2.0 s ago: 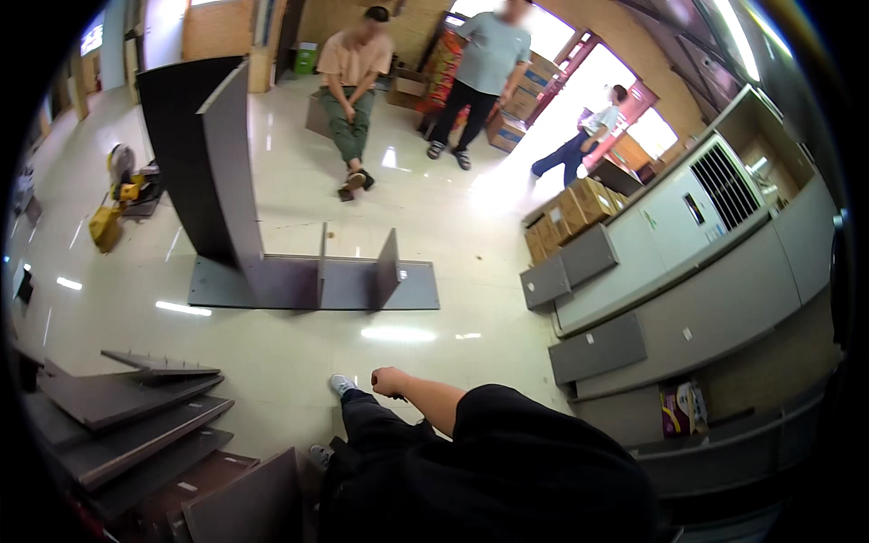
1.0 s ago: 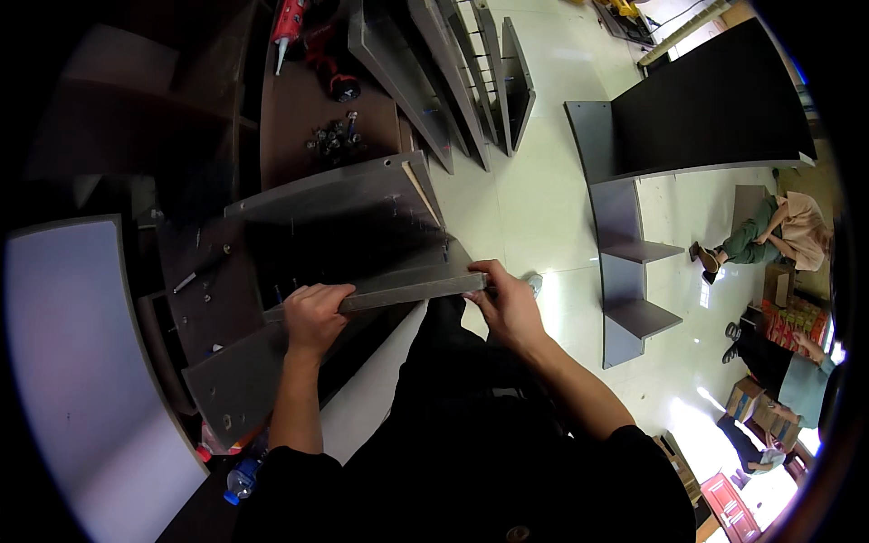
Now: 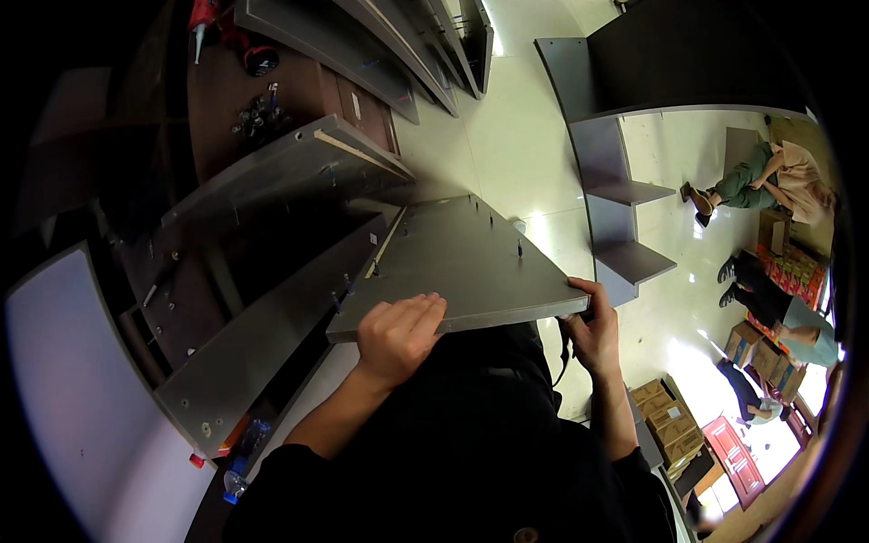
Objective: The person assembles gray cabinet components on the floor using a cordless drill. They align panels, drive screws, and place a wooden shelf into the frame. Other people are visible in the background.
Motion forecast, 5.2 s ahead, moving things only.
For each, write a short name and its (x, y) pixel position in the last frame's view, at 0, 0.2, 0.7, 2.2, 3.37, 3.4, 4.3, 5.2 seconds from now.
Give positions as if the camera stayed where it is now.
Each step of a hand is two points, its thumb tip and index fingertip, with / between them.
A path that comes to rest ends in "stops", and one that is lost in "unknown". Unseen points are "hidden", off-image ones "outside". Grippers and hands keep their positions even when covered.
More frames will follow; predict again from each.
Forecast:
gray cabinet panel with pins and finished top edge: (448, 265) (450, 270) (453, 278) (450, 276) (445, 249) (439, 246) (350, 195) (399, 170)
left hand: (439, 320)/(439, 303) (440, 333)/(443, 311) (442, 340)/(447, 322) (423, 324)/(426, 315) (402, 281)/(388, 270) (395, 277)/(380, 264) (294, 243)/(268, 210) (273, 226)/(255, 205)
right hand: (557, 312)/(570, 284) (554, 316)/(572, 286) (558, 323)/(575, 294) (557, 307)/(575, 281) (547, 258)/(555, 238) (543, 254)/(549, 236) (452, 173)/(457, 141) (615, 155)/(616, 159)

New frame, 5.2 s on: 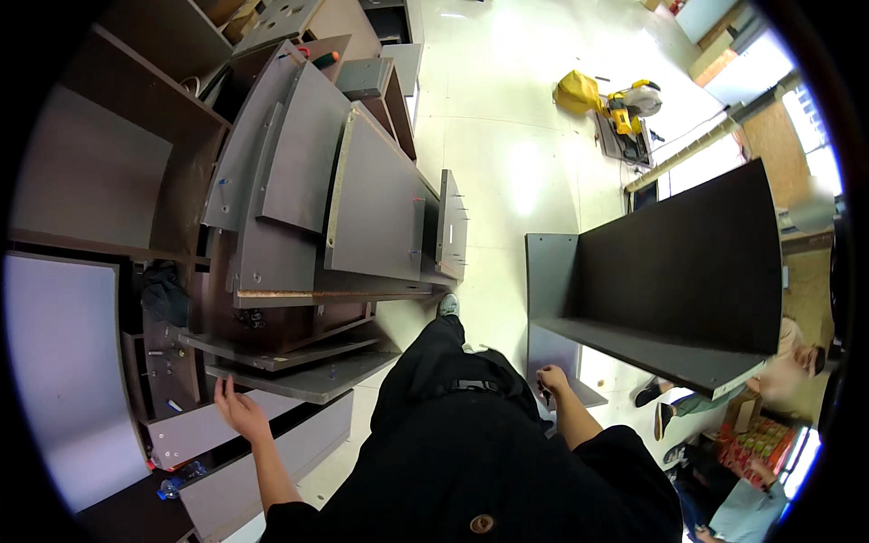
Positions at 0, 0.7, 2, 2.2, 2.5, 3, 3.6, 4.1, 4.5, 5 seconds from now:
small gray panel with pins: (451, 224) (447, 224) (453, 126) (437, 129) (420, 131) (407, 123) stops
gray grooved panel with raw chipboard edge: (377, 204) (377, 204) (380, 193) (388, 212) (388, 215) (384, 208) (381, 205) (390, 212) (414, 200) (454, 210)
small black cordless screwdriver: (546, 395) hidden (481, 129) (459, 135) (437, 145) (415, 137) (473, 123) (529, 114) (454, 113) (463, 130)
left hand: (236, 394)/(229, 378) (342, 221)/(320, 211) (353, 225)/(329, 231) (346, 260)/(320, 263) (357, 265)/(330, 269) (357, 253)/(333, 260) (348, 214)/(314, 230) (353, 226)/(326, 228) (395, 219)/(370, 220) (467, 222)/(458, 230)
right hand: (538, 373)/(539, 375) (424, 235)/(445, 239) (459, 117)/(469, 126) (438, 121)/(452, 130) (419, 128)/(431, 137) (395, 128)/(402, 135) (550, 147)/(546, 146) (506, 117)/(507, 120) (423, 119)/(420, 127) (433, 141)/(437, 153)

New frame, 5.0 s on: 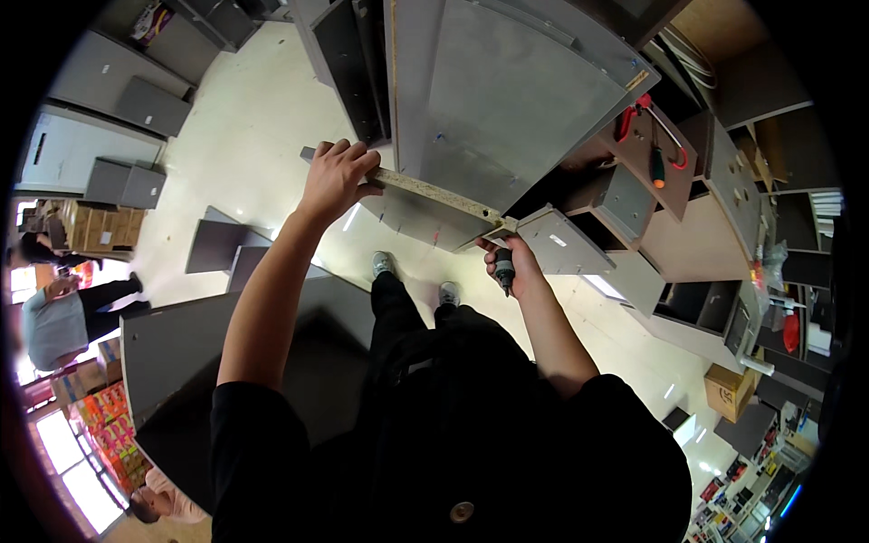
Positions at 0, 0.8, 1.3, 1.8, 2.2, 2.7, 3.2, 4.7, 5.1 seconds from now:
gray grooved panel with raw chipboard edge: (421, 210) (424, 220) (421, 225) (420, 223) (410, 220) (407, 219) (411, 199) (193, 156) (191, 151)
small black cordless screwdriver: (504, 269) (509, 257) (508, 265) (504, 261) (505, 264) (516, 261) (533, 247) (282, 101) (244, 61)
left hand: (378, 189)/(369, 169) (381, 200)/(371, 176) (375, 213)/(364, 191) (370, 205)/(361, 181) (348, 202)/(311, 149) (311, 190)/(317, 179) (340, 176)/(332, 160) (131, 215)/(147, 202) (147, 192)/(160, 183)
right hand: (504, 227)/(490, 228) (509, 224)/(498, 221) (507, 228)/(495, 232) (502, 229)/(493, 224) (502, 228)/(491, 229) (512, 228)/(499, 232) (529, 211)/(516, 217) (260, 89)/(258, 101) (225, 75)/(229, 86)

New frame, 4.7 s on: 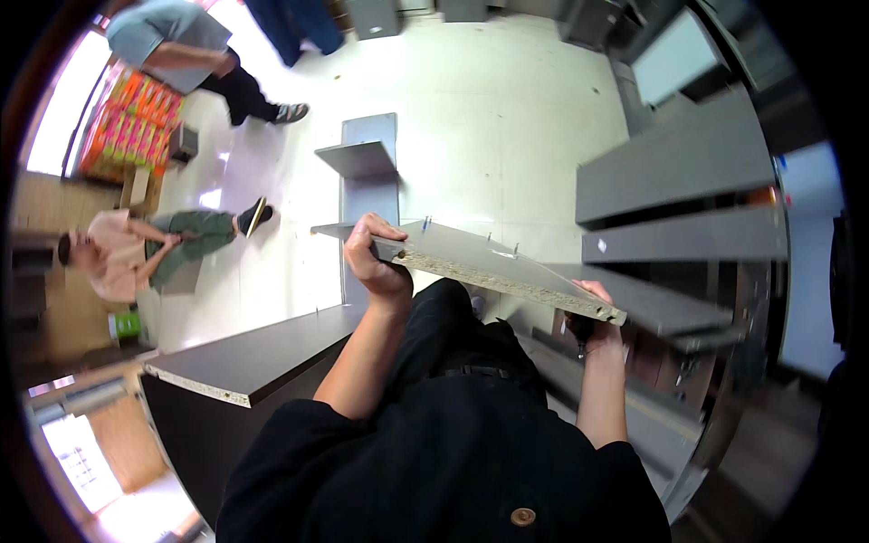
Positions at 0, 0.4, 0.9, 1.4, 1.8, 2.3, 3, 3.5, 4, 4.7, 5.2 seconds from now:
gray grooved panel with raw chipboard edge: (489, 265) (479, 199) (510, 175) (524, 171) (535, 171) (531, 151) (585, 198) (624, 220) (626, 261) (618, 277) (627, 287)
small black cordless screwdriver: (580, 330) (620, 221) (635, 191) (636, 177) (643, 183) (600, 223) hidden hidden (703, 318) (713, 351) (707, 375)
left hand: (359, 230)/(394, 240) (402, 193)/(424, 196) (450, 165)/(464, 173) (491, 150)/(491, 163) (499, 148)/(500, 162) (476, 161)/(489, 171) (525, 228)/(527, 252) (493, 236)/(494, 239) (389, 308)/(385, 309) (392, 266)/(390, 269) (372, 235)/(373, 239)
right hand: (590, 279)/(574, 280) (594, 182)/(579, 188) (610, 159)/(597, 166) (620, 152)/(606, 158) (629, 156)/(615, 162) (597, 164)/(576, 190) (599, 197)/(597, 207) (658, 224)/(653, 225) (695, 282)/(694, 292) (702, 321)/(700, 338) (696, 340)/(696, 352)

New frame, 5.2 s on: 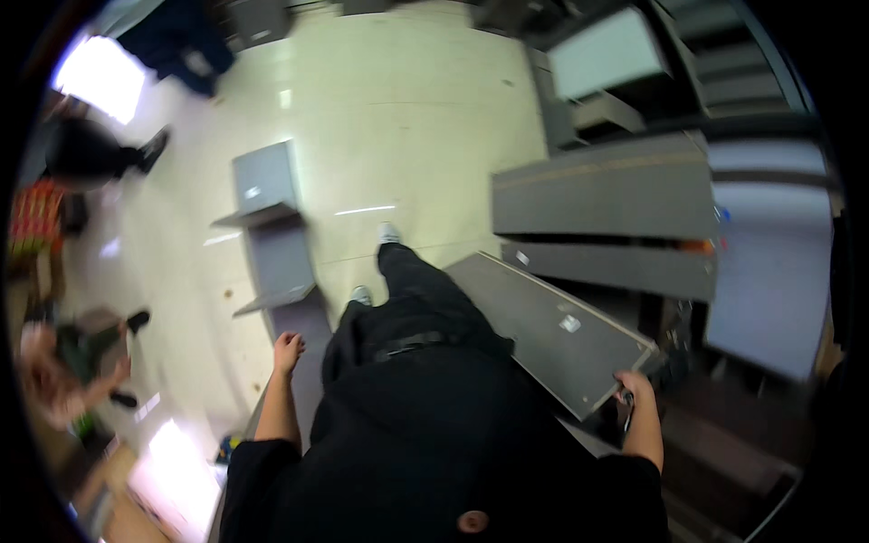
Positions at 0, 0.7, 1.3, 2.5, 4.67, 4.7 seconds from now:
gray grooved panel with raw chipboard edge: (550, 333) (499, 297) stops
left hand: (299, 335)/(300, 337) (288, 197)/(289, 195) (271, 239)/(268, 249) (144, 216)/(148, 218) unknown
right hand: (616, 377)/(616, 386) (500, 227)/(510, 233) (312, 41)/(319, 42) (102, 104)/(108, 101) unknown

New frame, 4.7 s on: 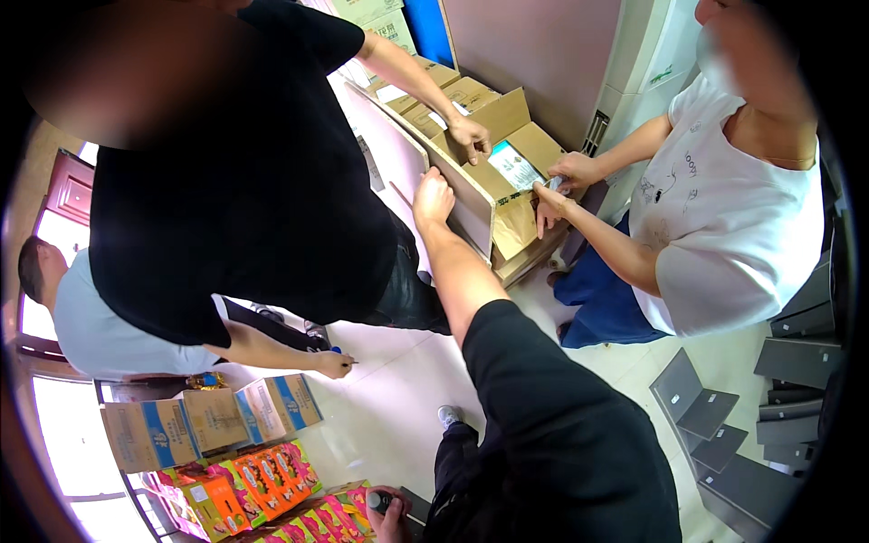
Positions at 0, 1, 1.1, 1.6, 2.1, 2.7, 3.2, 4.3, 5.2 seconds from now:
brown wooden shelf board: (455, 217) (468, 239) (480, 258) (518, 363) (579, 490) (666, 542) (700, 518) (736, 521) (735, 518)
small black cordless screwdriver: (379, 502) (391, 420) (395, 394) (440, 254) (587, 422) (728, 515) (754, 483) (738, 470) hidden
left hand: (400, 500)/(387, 488) (422, 415)/(406, 414) (429, 392)/(411, 389) (474, 254)/(460, 242) (605, 416)/(590, 425) (735, 513)/(729, 516) (759, 482)/(754, 484) (748, 457)/(743, 460) (711, 456)/(711, 452)
right hand: (423, 175)/(430, 179) (515, 279)/(520, 273) (528, 305)/(534, 299) (563, 446)/(567, 440) outside outside outside (742, 508)/(743, 513) unknown

